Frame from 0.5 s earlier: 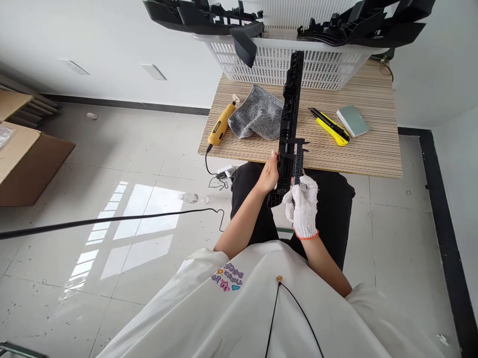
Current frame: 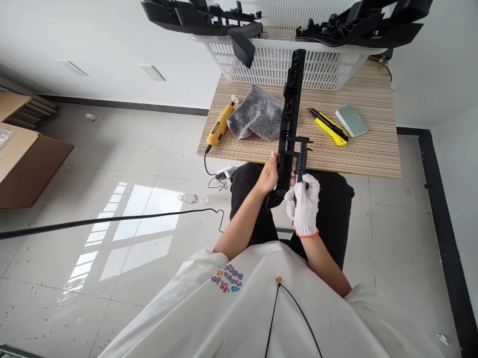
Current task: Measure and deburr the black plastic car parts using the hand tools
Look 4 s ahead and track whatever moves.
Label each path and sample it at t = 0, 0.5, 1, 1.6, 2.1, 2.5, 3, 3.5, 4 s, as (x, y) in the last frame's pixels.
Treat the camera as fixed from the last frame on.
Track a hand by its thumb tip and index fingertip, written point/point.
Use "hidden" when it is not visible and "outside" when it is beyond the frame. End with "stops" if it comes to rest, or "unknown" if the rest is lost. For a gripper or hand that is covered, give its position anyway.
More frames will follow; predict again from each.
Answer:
black caliper: (302, 163) (322, 133) (314, 123) (318, 120) (326, 122) (323, 122) (310, 134) (302, 144) (302, 144)
left hand: (273, 149)/(294, 160) (273, 149)/(293, 159) (274, 148)/(292, 159) (276, 148)/(293, 163) (283, 153)/(287, 170) (283, 154)/(286, 169) (280, 152)/(287, 167) stops
right hand: (298, 181)/(301, 178) (318, 153)/(320, 152) (314, 140)/(316, 141) (315, 141)/(317, 139) (318, 149)/(322, 141) (317, 151)/(321, 141) (310, 147)/(312, 143) (307, 104)/(307, 113) (312, 97)/(306, 106)

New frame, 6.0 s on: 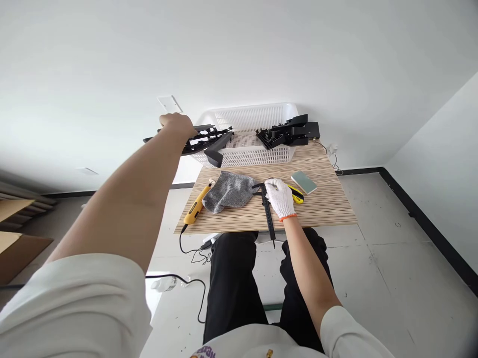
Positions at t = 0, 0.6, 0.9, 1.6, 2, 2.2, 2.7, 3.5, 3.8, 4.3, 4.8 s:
long black plastic car part: (197, 132) (202, 131) (185, 138) stops
black caliper: (267, 205) (267, 205) (267, 205) (267, 205) (267, 205) (267, 205) (267, 202) (267, 198) (268, 200) (293, 210) (274, 248)
long black plastic car part: (287, 126) (287, 126) (287, 126) (290, 113) (252, 80) (255, 144) (264, 192) (254, 195) (249, 195) (249, 193) (240, 187)
left hand: (213, 132)/(188, 127) (201, 130)/(199, 128) (212, 133)/(204, 132) (285, 124)/(296, 109) (255, 202)/(267, 192) (274, 280)/(288, 286) (266, 261)/(264, 250) (253, 250)/(254, 254) (252, 248)/(255, 249) (255, 249)/(255, 251) (251, 249)/(251, 252)
right hand: (267, 184)/(264, 184) (265, 186)/(262, 188) (265, 186)/(262, 187) (264, 184)/(262, 186) (283, 169)/(259, 177) (281, 174)/(255, 174) (252, 189)/(257, 185) (261, 203)/(266, 188) (274, 216)/(278, 212) (302, 237)/(303, 248) (290, 259)/(287, 250)

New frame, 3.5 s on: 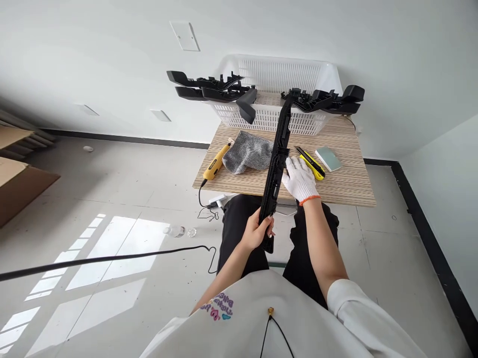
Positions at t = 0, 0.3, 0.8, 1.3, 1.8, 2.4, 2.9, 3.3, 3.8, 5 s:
black caliper: (288, 169) (290, 172) (318, 185) (292, 217) (287, 216) (329, 180) (323, 96) (316, 101) (313, 108) (315, 108)
long black plastic car part: (277, 164) (272, 163) (273, 160) (265, 152) (249, 145) (281, 161) (281, 163) (284, 165) (284, 165) (284, 169)
left hand: (272, 215)/(271, 218) (271, 213)/(271, 215) (274, 214)/(272, 217) (271, 213)/(268, 217) (264, 215)/(262, 217) (262, 218)/(269, 225) (262, 218)/(270, 229) stops
right hand: (282, 173)/(288, 160) (294, 188)/(296, 185) (324, 211)/(320, 221) (307, 228)/(303, 220) (296, 221)/(297, 210) (339, 193)/(341, 184) (340, 108)/(360, 91) (331, 114)/(356, 107) (331, 124)/(330, 116) (329, 118)/(339, 116)

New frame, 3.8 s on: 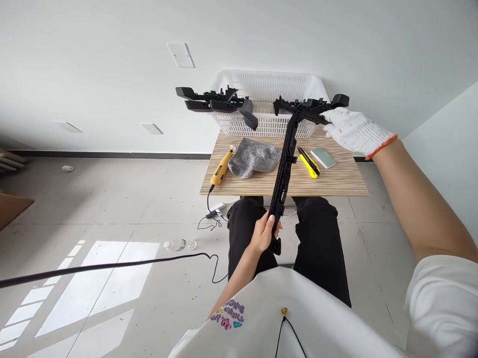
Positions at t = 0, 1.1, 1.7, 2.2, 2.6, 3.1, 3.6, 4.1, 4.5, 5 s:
black caliper: (307, 113) (309, 114) (310, 120) (314, 118) (314, 119) (314, 120) (316, 117) (317, 119) (323, 117) (316, 127)
long black plastic car part: (285, 165) (285, 169) (285, 171) (285, 170) (285, 171) (285, 175) stops
left hand: (273, 215)/(279, 226) (273, 214)/(279, 225) (273, 214)/(280, 224) (272, 214)/(279, 224) (274, 215)/(280, 223) (277, 218)/(284, 223) (282, 223)/(286, 230) stops
right hand: (324, 125)/(321, 119) (322, 121)/(329, 119) (320, 126)/(326, 119) (319, 126)/(334, 125) (319, 126)/(332, 126) (319, 126)/(334, 124) (322, 123)/(338, 121) (322, 124)/(337, 126) (325, 122)/(343, 123) (322, 137)/(317, 120)

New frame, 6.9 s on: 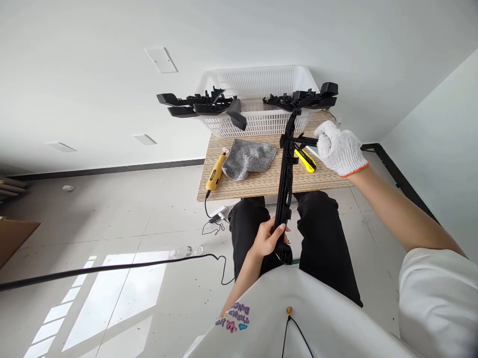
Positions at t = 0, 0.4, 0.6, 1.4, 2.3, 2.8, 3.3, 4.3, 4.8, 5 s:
black caliper: (308, 141) (305, 146) (305, 147) (308, 150) (305, 151) stops
right hand: (323, 136)/(318, 135) (317, 141)/(314, 133) (315, 144)/(311, 144) (310, 156)/(318, 148) (316, 154)/(321, 154) (309, 157)/(313, 151) (314, 147)/(318, 157) (319, 149)/(315, 152) stops

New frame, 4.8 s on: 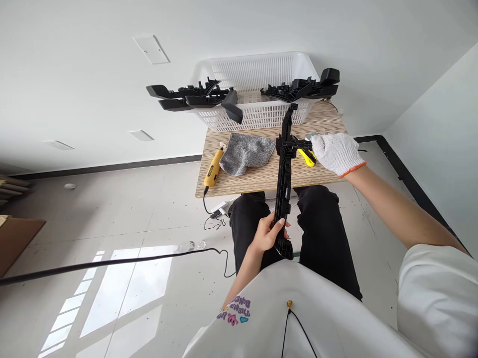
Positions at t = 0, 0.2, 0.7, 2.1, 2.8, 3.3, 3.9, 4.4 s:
black caliper: (302, 144) (302, 144) (302, 145) (308, 171) (303, 170) stops
right hand: (317, 142)/(314, 144) (317, 142)/(314, 144) (318, 144)/(316, 145) (321, 163)/(321, 168) (317, 167)/(314, 168) (319, 180)/(313, 170) (314, 176)/(321, 177) (314, 175)/(317, 177)

